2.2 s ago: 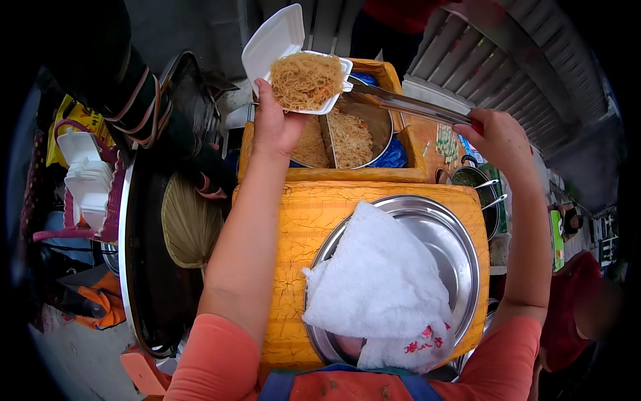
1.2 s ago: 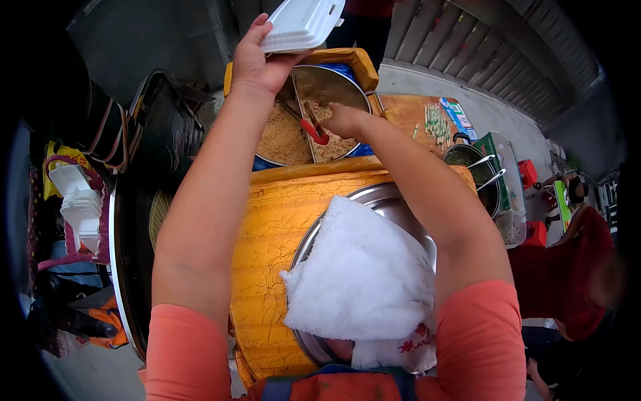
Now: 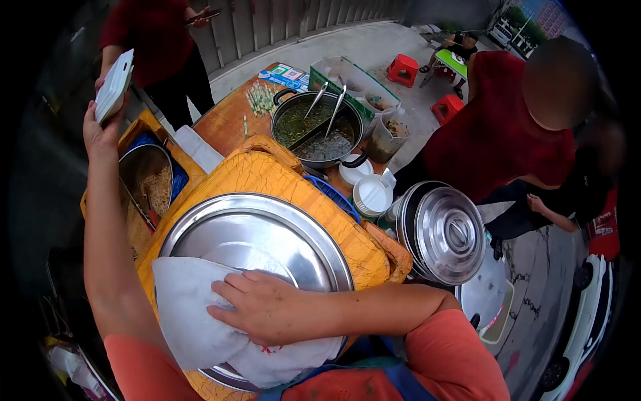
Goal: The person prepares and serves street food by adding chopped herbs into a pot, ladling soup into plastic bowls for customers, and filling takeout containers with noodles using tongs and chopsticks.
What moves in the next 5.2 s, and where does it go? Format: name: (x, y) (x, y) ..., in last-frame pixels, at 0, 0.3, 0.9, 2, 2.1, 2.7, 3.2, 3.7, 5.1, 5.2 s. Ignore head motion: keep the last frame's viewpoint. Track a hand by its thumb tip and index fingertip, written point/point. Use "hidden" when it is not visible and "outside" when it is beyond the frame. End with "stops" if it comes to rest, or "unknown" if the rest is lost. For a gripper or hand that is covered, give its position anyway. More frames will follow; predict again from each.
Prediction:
white foam takeout box of fried noodles: (114, 86) (104, 101) (183, 53) stops
round steel pot lid: (255, 281) (227, 295) (96, 253) (83, 385) (83, 385) hidden hidden hidden hidden hidden
white towel with red print: (228, 316) (214, 317) (113, 215) (92, 217) stops
yellow taped foam cooler lid: (270, 266) (270, 266) (270, 266) (227, 282) (190, 252) (127, 257) stops
pair of long wooden chopsticks: hidden hidden hidden hidden (249, 377) (247, 344) (238, 294) (214, 309) (223, 346) (220, 363)
white foam takeout box: (71, 363) (71, 363) (71, 363) (71, 363) (71, 363) (70, 357) (70, 358) hidden outside outside
left hand: (97, 102)/(101, 92) (83, 104)/(93, 99) outside outside (166, 382)/(134, 375) unknown
right hand: (252, 334)/(215, 309) (246, 332)/(207, 306) (111, 204)/(107, 184) (342, 211)/(329, 188) (281, 172)/(277, 156) (272, 323)/(266, 322) (252, 260)/(258, 268) (233, 262)/(240, 274) (250, 249)/(248, 269) (256, 251)/(250, 272)

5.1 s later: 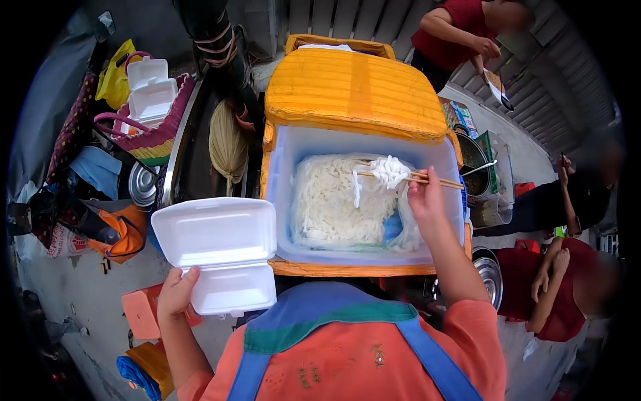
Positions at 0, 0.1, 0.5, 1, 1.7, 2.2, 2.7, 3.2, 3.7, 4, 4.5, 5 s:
pair of long wooden chopsticks: (413, 176) (420, 176) (403, 155) (469, 155) (372, 184) (377, 177) (372, 164) (372, 172) (477, 107) (463, 249) (487, 237) (347, 166)
white foam takeout box: (220, 256) (219, 212) (304, 173) (311, 166) (236, 174) (234, 175) (234, 164) (229, 181) (291, 173) (355, 191) (371, 176) (260, 170)
portion of white rice noodles: (389, 172) (398, 170) (377, 158) (329, 196) (251, 191) (248, 189) (250, 182) (243, 196) (304, 193) (358, 214) (377, 196) (283, 176)
left hand: (196, 268)/(197, 262) (192, 235)/(197, 228) (305, 180)/(301, 160) (279, 169)/(316, 166) (196, 198)/(229, 179) (197, 195)/(230, 179) (195, 183)/(229, 169) (190, 200)/(223, 185) (251, 175)/(288, 167) (316, 183)/(359, 188) (318, 163)/(367, 168) (212, 163)/(236, 140)
right hand: (432, 167)/(422, 173) (446, 167)/(434, 172) (472, 115)/(451, 131) (502, 132)/(487, 144) (384, 170)/(379, 179) (396, 166)/(388, 174) (393, 150)/(383, 159) (394, 163)/(384, 168) (543, 93)/(515, 98) (490, 155)/(471, 178) (538, 211)/(518, 217) (348, 152)/(345, 162)

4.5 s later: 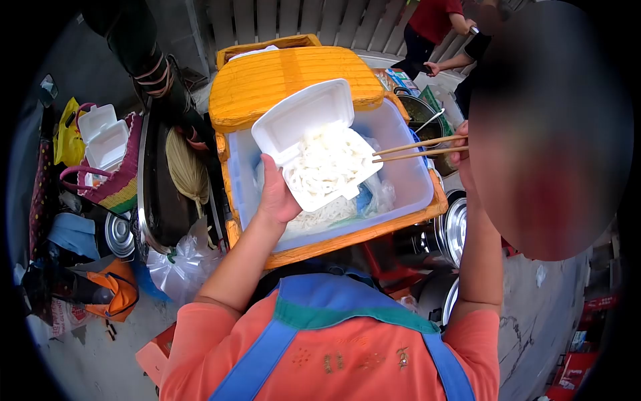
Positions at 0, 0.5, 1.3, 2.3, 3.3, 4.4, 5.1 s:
pair of long wooden chopsticks: (431, 148) (301, 151) (387, 86) (536, 280) (492, 202) hidden (348, 153)
white foam takeout box: (316, 145) (218, 171) (217, 158) (504, 187) (515, 173) stops
white foam takeout box: (103, 135) (103, 135) (103, 135) (103, 135) (103, 135) (103, 136) (154, 247)
portion of white rice noodles: (329, 163) (239, 173) (223, 167) hidden hidden hidden hidden
left hand: (266, 151)/(312, 143) (174, 180)/(190, 154) (175, 168)/(205, 148) (492, 175)/(491, 166) (362, 113)/(365, 100) (93, 139)/(100, 128) (149, 265)/(143, 258)
right hand: (479, 121)/(463, 133) (295, 140)/(295, 150) (426, 79)/(411, 83) (557, 288)/(551, 284) (510, 194)/(503, 196) (319, 181)/(322, 181) (348, 140)/(344, 146)

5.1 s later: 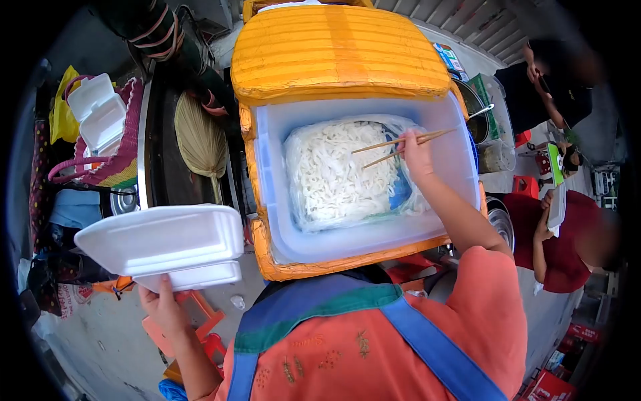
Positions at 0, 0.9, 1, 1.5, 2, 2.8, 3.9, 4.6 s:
pair of long wooden chopsticks: (403, 145) (372, 147) (383, 145) (431, 150) (547, 71) (401, 147) (447, 151) (544, 199)
white foam takeout box: (165, 249) (245, 305) (237, 296) (247, 174) (318, 142) (265, 158) (258, 175) (313, 174)
portion of white rice noodles: hidden (335, 171) (343, 168) (389, 160) (446, 101) (289, 184) (281, 193) (331, 197)
left hand: (162, 277)/(154, 266) (229, 333)/(238, 314) (221, 326)/(228, 305) (239, 212)/(254, 188) (305, 158)/(316, 140) (224, 192)/(262, 154) (220, 202)/(259, 171) (261, 181)/(317, 164)
right hand: (406, 131)/(400, 136) (363, 139)/(360, 148) (375, 137)/(371, 145) (447, 132)/(438, 142) unknown

